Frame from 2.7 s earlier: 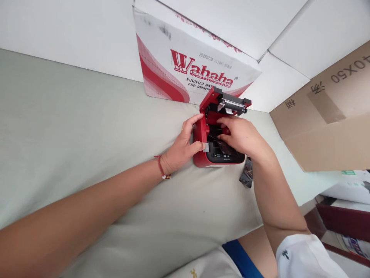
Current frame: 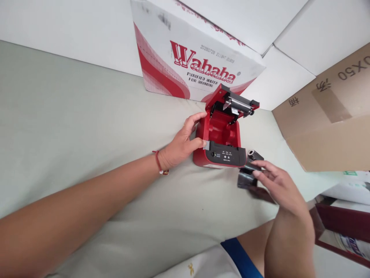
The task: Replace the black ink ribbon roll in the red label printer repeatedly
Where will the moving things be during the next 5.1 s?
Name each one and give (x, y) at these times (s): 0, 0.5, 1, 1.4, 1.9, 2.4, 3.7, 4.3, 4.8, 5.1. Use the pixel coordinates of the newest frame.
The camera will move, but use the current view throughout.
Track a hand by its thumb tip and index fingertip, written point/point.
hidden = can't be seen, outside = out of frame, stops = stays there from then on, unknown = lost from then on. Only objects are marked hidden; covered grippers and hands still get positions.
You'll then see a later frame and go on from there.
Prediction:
black ink ribbon roll: (249, 178) (236, 184) stops
black ink ribbon roll: (256, 157) (255, 157) (263, 143) (226, 127) (222, 123) (217, 125) (218, 124) (216, 134) (225, 151) (226, 150)
left hand: (205, 143)/(208, 115) (205, 144)/(208, 115) (205, 143)/(209, 115) (215, 169)/(224, 144) (221, 172)/(232, 165) (225, 171)/(233, 166) (225, 170)/(233, 169) (228, 176)/(236, 174) stops
right hand: (254, 170)/(250, 166) (251, 156)/(253, 152) (261, 149)/(262, 135) (226, 129)/(222, 120) (222, 126)/(219, 116) (272, 102)/(261, 100) (225, 128)/(220, 124) (266, 96)/(262, 83) (247, 144)/(234, 134) (238, 154)/(229, 138)

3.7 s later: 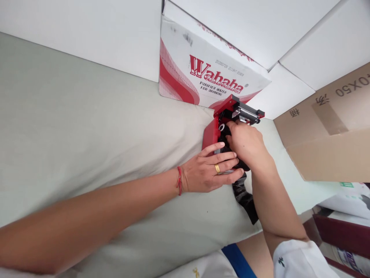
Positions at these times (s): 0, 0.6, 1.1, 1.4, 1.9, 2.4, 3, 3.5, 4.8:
red and black label printer: (224, 144) (226, 143) (228, 141) (229, 141) (227, 143) (220, 136) (223, 138) (223, 140) (208, 133)
black ink ribbon roll: (225, 130) (224, 140) (233, 156) (234, 155) (235, 156) (226, 148) (237, 146) stops
left hand: (232, 174)/(240, 174) (234, 179)/(242, 178) (236, 180)/(241, 181) (236, 180)/(242, 179) (235, 181)/(242, 182) (229, 168)/(237, 169) (224, 236)/(234, 211) (218, 245)/(238, 223) (228, 259)/(228, 257)
right hand: (232, 134)/(226, 130) (271, 108)/(268, 96) (253, 150)/(241, 140) (244, 159)/(236, 144) (250, 150)/(249, 139) (235, 135)/(232, 130) (236, 166)/(238, 151) (225, 160)/(223, 141) (221, 153)/(218, 149)

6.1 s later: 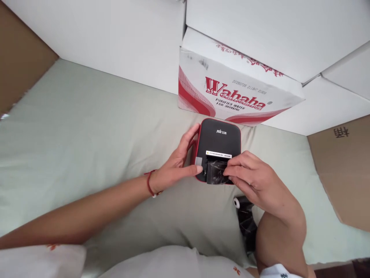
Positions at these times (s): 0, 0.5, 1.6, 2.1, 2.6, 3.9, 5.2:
red and black label printer: (219, 150) (215, 150) (214, 149) (215, 151) (215, 152) (215, 152) (213, 155)
black ink ribbon roll: (243, 208) (243, 208) (243, 208) (243, 208) (243, 208) (237, 166) (218, 142)
black ink ribbon roll: (217, 171) (216, 171) (212, 148) (246, 159) (272, 192) (258, 205) (258, 205)
left hand: (203, 171)/(199, 123) (201, 162)/(193, 121) (203, 161)/(201, 124) (202, 162)/(202, 124) (202, 162)/(203, 126) (198, 161)/(199, 130) (209, 190)/(218, 189)
right hand: (232, 173)/(222, 176) (233, 174)/(225, 181) (229, 175)/(216, 159) (335, 223)/(320, 191) (298, 215)/(295, 204) (239, 171)/(234, 156) (223, 142)/(215, 132)

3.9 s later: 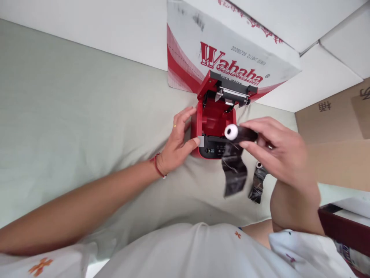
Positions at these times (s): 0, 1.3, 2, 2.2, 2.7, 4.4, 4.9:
black ink ribbon roll: (239, 141) (216, 121) (213, 125) (213, 125) (217, 145) (218, 130) (272, 174)
left hand: (199, 140)/(197, 108) (213, 167)/(221, 165) (217, 167)/(223, 170) (216, 167)/(224, 170) (213, 171)/(223, 171) (202, 139)/(199, 101) (202, 139)/(200, 103)
right hand: (242, 145)/(236, 131) (221, 121)/(213, 111) (253, 100)/(245, 90) (246, 99)/(242, 75) (232, 142)/(223, 129) (260, 137)/(258, 125) (330, 165)/(324, 159)

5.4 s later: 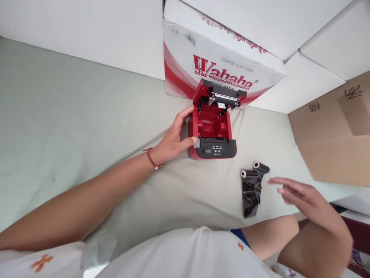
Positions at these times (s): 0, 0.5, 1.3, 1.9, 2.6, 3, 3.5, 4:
black ink ribbon roll: (261, 168) (278, 154) (217, 128) (206, 128) (210, 127) (209, 127) (215, 144) (216, 148)
right hand: (276, 189)/(269, 183) (273, 158)/(277, 152) (218, 132)/(210, 122) (214, 138)/(207, 130) (224, 166)/(216, 161) (249, 110)/(253, 85) (224, 133)/(218, 132) (225, 144)/(216, 138)

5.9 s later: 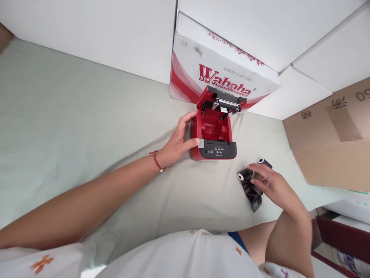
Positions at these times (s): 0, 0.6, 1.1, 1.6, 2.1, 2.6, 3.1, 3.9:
black ink ribbon roll: (246, 179) (245, 149) (216, 125) (210, 128) (211, 126) (213, 125) (211, 133) (215, 149)
left hand: (200, 141)/(197, 114) (196, 136)/(194, 116) (211, 178)/(222, 171) (215, 171)/(223, 170) (212, 169)/(221, 171) (212, 168)/(219, 169) (213, 169)/(221, 170) (215, 174)/(221, 177)
right hand: (251, 179)/(245, 171) (243, 155)/(232, 143) (219, 126)/(213, 117) (233, 115)/(226, 112) (217, 126)/(214, 121) (220, 125)/(217, 122) (216, 124)/(212, 115) (224, 141)/(216, 133)

